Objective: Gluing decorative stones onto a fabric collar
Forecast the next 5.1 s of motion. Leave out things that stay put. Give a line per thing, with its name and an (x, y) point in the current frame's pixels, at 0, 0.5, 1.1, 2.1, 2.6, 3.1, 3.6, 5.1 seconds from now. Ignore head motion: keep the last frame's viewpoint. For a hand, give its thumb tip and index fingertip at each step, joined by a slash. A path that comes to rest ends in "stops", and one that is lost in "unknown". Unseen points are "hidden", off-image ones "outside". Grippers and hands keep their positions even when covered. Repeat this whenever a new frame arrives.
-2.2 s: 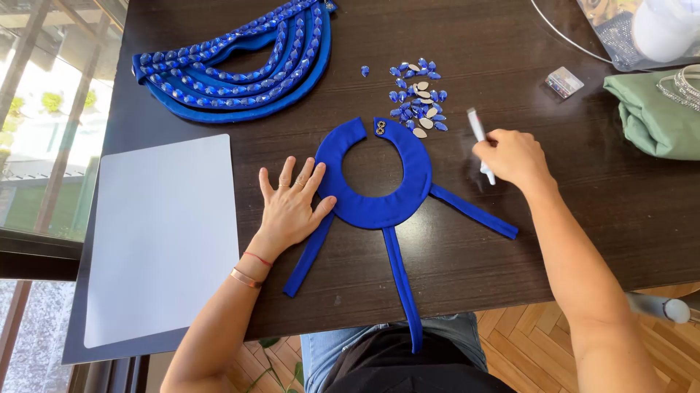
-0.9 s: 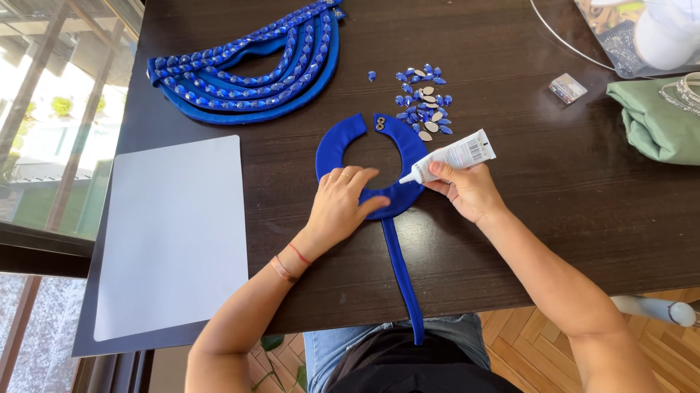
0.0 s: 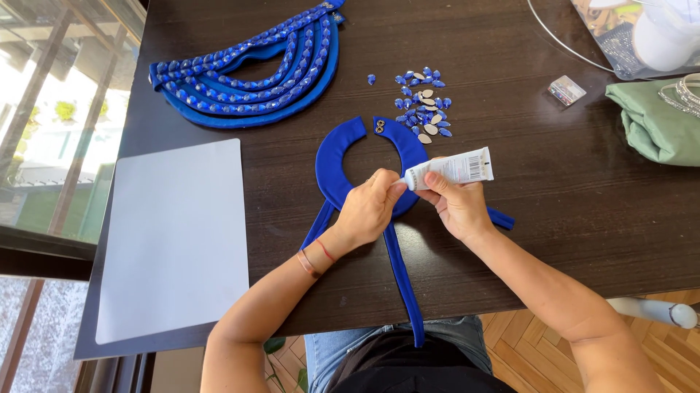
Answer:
white glue tube: (447, 170) (451, 171) (488, 147) (500, 150) (442, 193) (436, 204) (448, 171) (452, 179)
small white glue cap: (397, 183) (387, 183) (334, 116) (328, 118) stops
blue teardrop stone: hidden hidden hidden hidden (388, 202) (390, 207) (389, 207) (405, 206)
left hand: (403, 185)/(395, 186) (388, 171)/(386, 199) (330, 120)/(324, 126) (413, 165)/(414, 161) (392, 213)/(380, 182) (392, 216)/(379, 186) (390, 215)/(376, 188) (405, 213)/(392, 188)
right hand: (427, 171)/(432, 162) (431, 174)/(437, 161) (466, 151)/(465, 140) (472, 156)/(475, 139) (414, 202)/(415, 186) (410, 198)/(410, 191) (436, 174)/(428, 161) (513, 147)/(461, 175)

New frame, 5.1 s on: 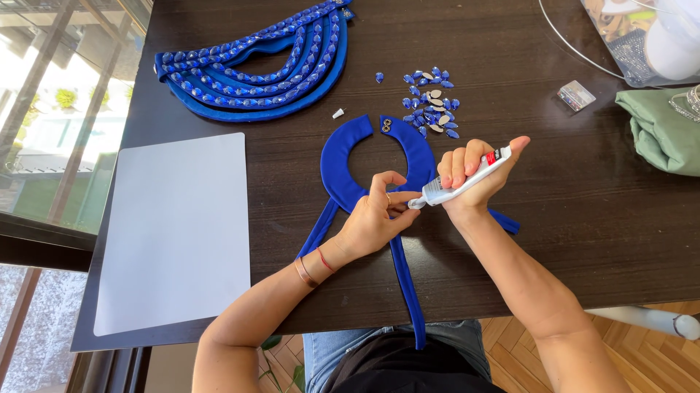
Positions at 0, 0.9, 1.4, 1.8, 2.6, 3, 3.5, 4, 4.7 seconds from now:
white glue tube: (465, 178) (465, 179) (467, 181) (472, 180) (464, 168) (499, 147) (496, 154) stops
blue teardrop stone: (415, 204) (414, 204) (415, 204) (415, 203) (415, 201) (407, 190) (414, 192) (411, 191) (392, 200)
left hand: (415, 211)/(402, 186) (416, 211)/(402, 188) (417, 213)/(403, 188) (416, 211)/(402, 187) (417, 210)/(402, 186) (407, 199)/(392, 178) (415, 198)/(407, 177) (414, 199)/(412, 171) (375, 223)/(360, 181)
right hand: (528, 148)/(473, 175) (531, 151)/(473, 180) (534, 154)/(475, 180) (538, 154)/(479, 181) (539, 143)/(473, 160) (473, 166)/(493, 151) (429, 193)/(420, 180) (420, 186)/(416, 181) (392, 212)/(396, 182)

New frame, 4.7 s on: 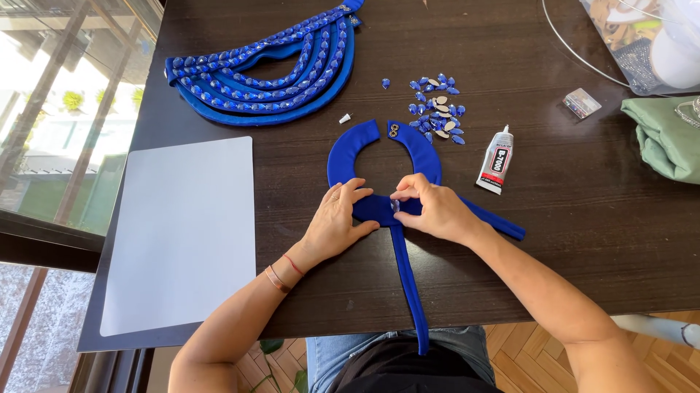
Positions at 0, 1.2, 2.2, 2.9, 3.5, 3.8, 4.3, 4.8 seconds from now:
blue multi-strand fabric piece with stones: (267, 68) (267, 68) (292, 65) (355, 62) (348, 57) (346, 55) (357, 55) (361, 56)
left hand: (378, 228)/(364, 187) (378, 228)/(363, 189) (278, 110)/(262, 94) (379, 116)/(358, 102) (340, 104)/(331, 96) (309, 95)/(261, 95) (313, 91)/(304, 83) (314, 100)/(312, 80)

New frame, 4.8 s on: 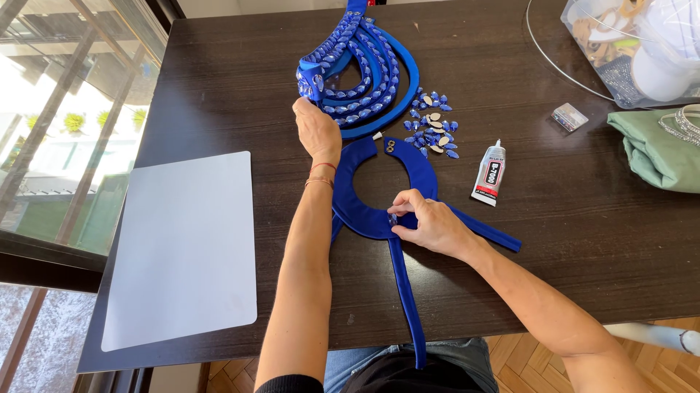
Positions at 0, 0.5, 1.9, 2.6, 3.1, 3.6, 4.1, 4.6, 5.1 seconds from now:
blue multi-strand fabric piece with stones: (354, 79) (343, 82) (335, 87) stops
left hand: (311, 120)/(309, 102) (309, 121)/(286, 105) (364, 224)/(366, 212) (364, 224)/(365, 213) (365, 225)/(365, 214) (365, 225)/(365, 214) (373, 229)/(370, 216) (384, 231)/(379, 221) (383, 228)/(381, 221)
right hand: (394, 231)/(398, 205) (395, 229)/(398, 203) (392, 234)/(392, 209) (392, 235)/(390, 210) (389, 235)/(390, 215) (389, 236)/(390, 213) (400, 218)/(401, 215) (393, 228)/(394, 220) (393, 227)/(393, 219)

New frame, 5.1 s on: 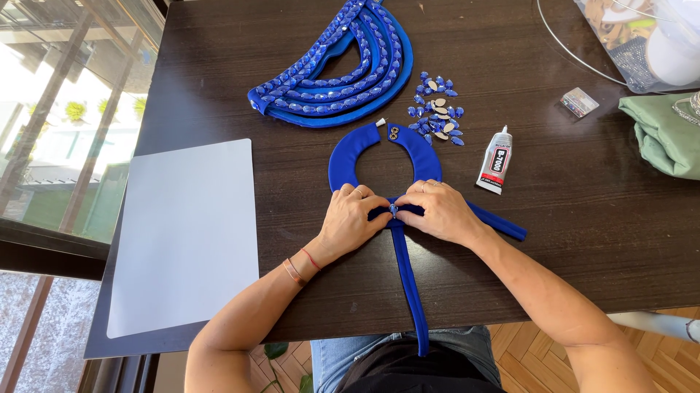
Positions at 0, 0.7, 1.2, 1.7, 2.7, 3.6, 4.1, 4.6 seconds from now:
left hand: (389, 215)/(386, 208) (381, 220)/(392, 215) (381, 218)/(385, 209) (385, 217)/(390, 213) (375, 224)/(374, 200) (376, 225)/(373, 205) (376, 225)/(373, 205) (388, 228)/(399, 212)
right hand: (399, 214)/(399, 206) (409, 205)/(405, 203) (394, 217)/(400, 206) (395, 216)/(399, 207) (393, 211)/(394, 207) (393, 212)/(393, 208) (395, 206)/(395, 199) (448, 155)/(447, 146)

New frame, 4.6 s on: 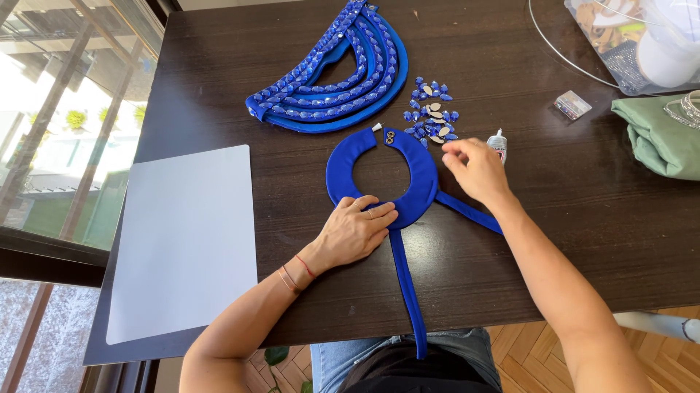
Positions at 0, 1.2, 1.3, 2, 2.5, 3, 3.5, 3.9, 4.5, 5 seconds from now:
white glue tube: (495, 151) (495, 151) (495, 151) (495, 151) (489, 154) (469, 130) (451, 159) stops
blue teardrop stone: hidden (402, 161) (402, 160) (402, 171) (398, 177) (406, 186) stops
left hand: (386, 231)/(397, 215) (400, 168)/(407, 164) (402, 166)/(409, 162) (402, 173)/(403, 164) (404, 186)/(399, 170) (412, 195)/(405, 180) stops
right hand: (445, 158)/(444, 149) (408, 162)/(404, 163) (410, 162)/(406, 161) (447, 155)/(432, 142) (489, 158)/(475, 157) (496, 108)/(484, 99) (504, 108)/(470, 145) (499, 108)/(467, 149) stops

